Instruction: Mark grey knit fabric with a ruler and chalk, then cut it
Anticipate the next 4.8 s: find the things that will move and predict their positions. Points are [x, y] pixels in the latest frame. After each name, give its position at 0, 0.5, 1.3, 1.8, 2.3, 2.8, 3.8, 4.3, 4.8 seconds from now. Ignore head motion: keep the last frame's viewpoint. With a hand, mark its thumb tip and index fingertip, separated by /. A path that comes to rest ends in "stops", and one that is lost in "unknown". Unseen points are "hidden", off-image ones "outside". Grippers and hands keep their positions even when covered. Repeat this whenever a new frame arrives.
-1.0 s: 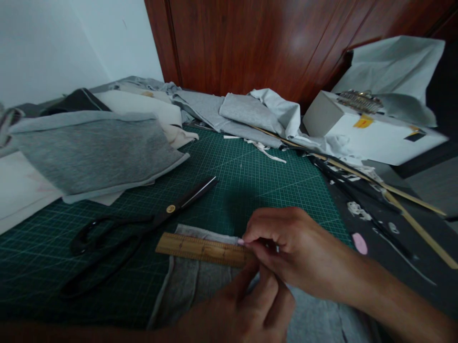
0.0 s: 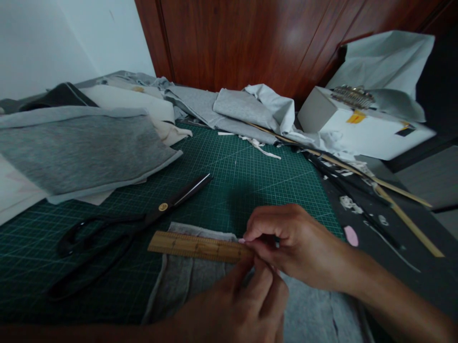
small pink chalk piece: [242, 240] [255, 243] [297, 249] [325, 252] [353, 255] [347, 244] [303, 250] [337, 254] [353, 242]
left hand: [274, 316]/[272, 291] [274, 320]/[277, 291] [282, 320]/[288, 280] [286, 320]/[286, 277] [283, 329]/[291, 281] [284, 327]/[291, 280] [283, 328]/[292, 280] [285, 330]/[296, 280] [286, 331]/[290, 280]
right hand: [258, 240]/[248, 252] [267, 245]/[265, 258] [313, 252]/[303, 264] unknown

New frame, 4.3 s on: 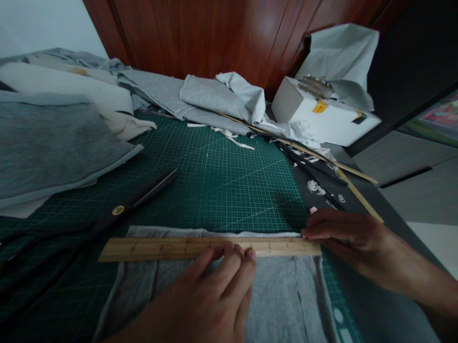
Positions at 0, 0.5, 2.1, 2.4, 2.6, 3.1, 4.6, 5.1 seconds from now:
wooden ruler: [210, 247] [209, 246] [211, 247] [214, 248] [213, 248] [210, 250] [200, 251] [204, 251]
small pink chalk piece: [302, 236] [315, 223] hidden [287, 226] [233, 232] [224, 239] [136, 245] [182, 241]
left hand: [254, 316]/[264, 267] [255, 318]/[260, 268] [253, 310]/[255, 268] [256, 316]/[254, 270] [249, 314]/[251, 276] [244, 312]/[249, 279] [254, 307]/[245, 289] [251, 304]/[243, 297]
right hand: [317, 236]/[303, 243] [322, 227]/[314, 220] unknown

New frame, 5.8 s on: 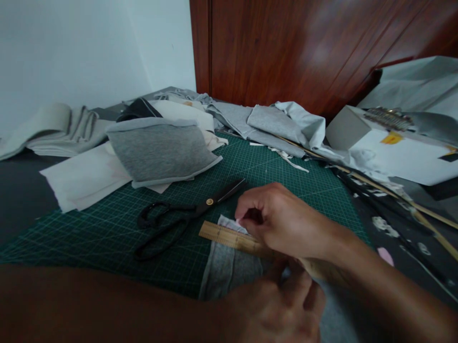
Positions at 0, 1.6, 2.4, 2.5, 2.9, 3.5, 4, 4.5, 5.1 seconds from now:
wooden ruler: [262, 249] [268, 247] [275, 247] [274, 246] [284, 229] [308, 212] stops
small pink chalk piece: [238, 222] [275, 236] hidden hidden hidden hidden hidden hidden hidden
grey knit fabric piece with seams: [243, 272] [243, 272] [243, 272] [243, 272] [243, 272] outside outside outside outside
left hand: [312, 310]/[305, 296] [317, 339]/[307, 294] [327, 342]/[314, 286] [328, 342]/[311, 291] outside/[317, 303] outside/[312, 311] outside [238, 278]/[252, 264] [274, 253]/[298, 259]
right hand: [248, 220]/[239, 229] [285, 236]/[281, 246] [372, 254]/[365, 253] [345, 273]/[344, 269] [344, 260]/[346, 256] [331, 266]/[323, 253] [351, 329]/[342, 311] outside outside

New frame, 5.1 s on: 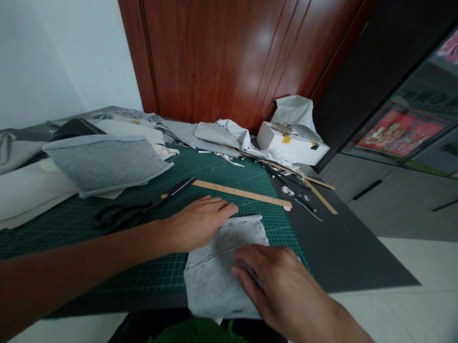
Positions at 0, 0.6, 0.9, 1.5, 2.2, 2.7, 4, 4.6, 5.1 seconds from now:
wooden ruler: [242, 193] [242, 193] [242, 193] [242, 193] [242, 193] [242, 193] [239, 195] [242, 184] [241, 220]
grey knit fabric piece with seams: [225, 267] [229, 267] [229, 266] [236, 270] [237, 257] [245, 256] [245, 264] stops
left hand: [214, 220]/[231, 220] [242, 240]/[237, 248] [235, 266]/[250, 253] [230, 262]/[241, 240] [233, 233]/[237, 231] [238, 233]/[244, 234] [240, 269]/[258, 228] [245, 275]/[259, 233] [253, 274]/[258, 234]
right hand: [239, 274]/[239, 279] [232, 263]/[225, 264] unknown

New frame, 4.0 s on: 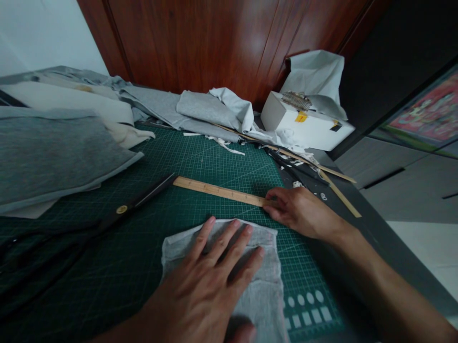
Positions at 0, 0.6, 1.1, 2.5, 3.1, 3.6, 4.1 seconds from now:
wooden ruler: [238, 196] [244, 185] [241, 241] [211, 253] [224, 238] [226, 233] [213, 242]
grey knit fabric piece with seams: [243, 297] [243, 297] [243, 297] [243, 297] [249, 322] [241, 319] [236, 317]
left hand: [239, 319]/[266, 257] [247, 339]/[268, 266] outside/[266, 267] [247, 337]/[249, 274] [241, 327]/[251, 288] [257, 309]/[256, 276] [255, 311]/[258, 275]
right hand: [268, 206]/[267, 205] [270, 214]/[264, 209] [277, 267]/[260, 244] [252, 272]/[233, 247] [256, 258]/[241, 241] [259, 248]/[255, 251] [257, 263]/[232, 241]

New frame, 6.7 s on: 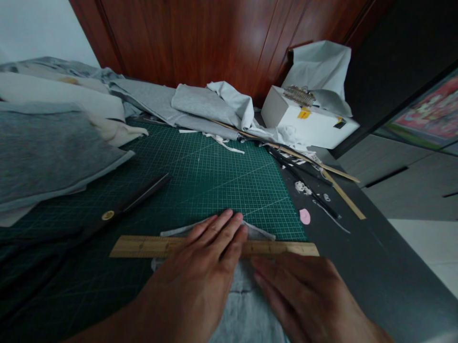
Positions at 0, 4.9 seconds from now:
wooden ruler: [215, 249] [237, 229]
left hand: [224, 262]/[249, 231] [234, 230]/[251, 232]
right hand: [264, 275]/[252, 274] [243, 315]/[221, 300]

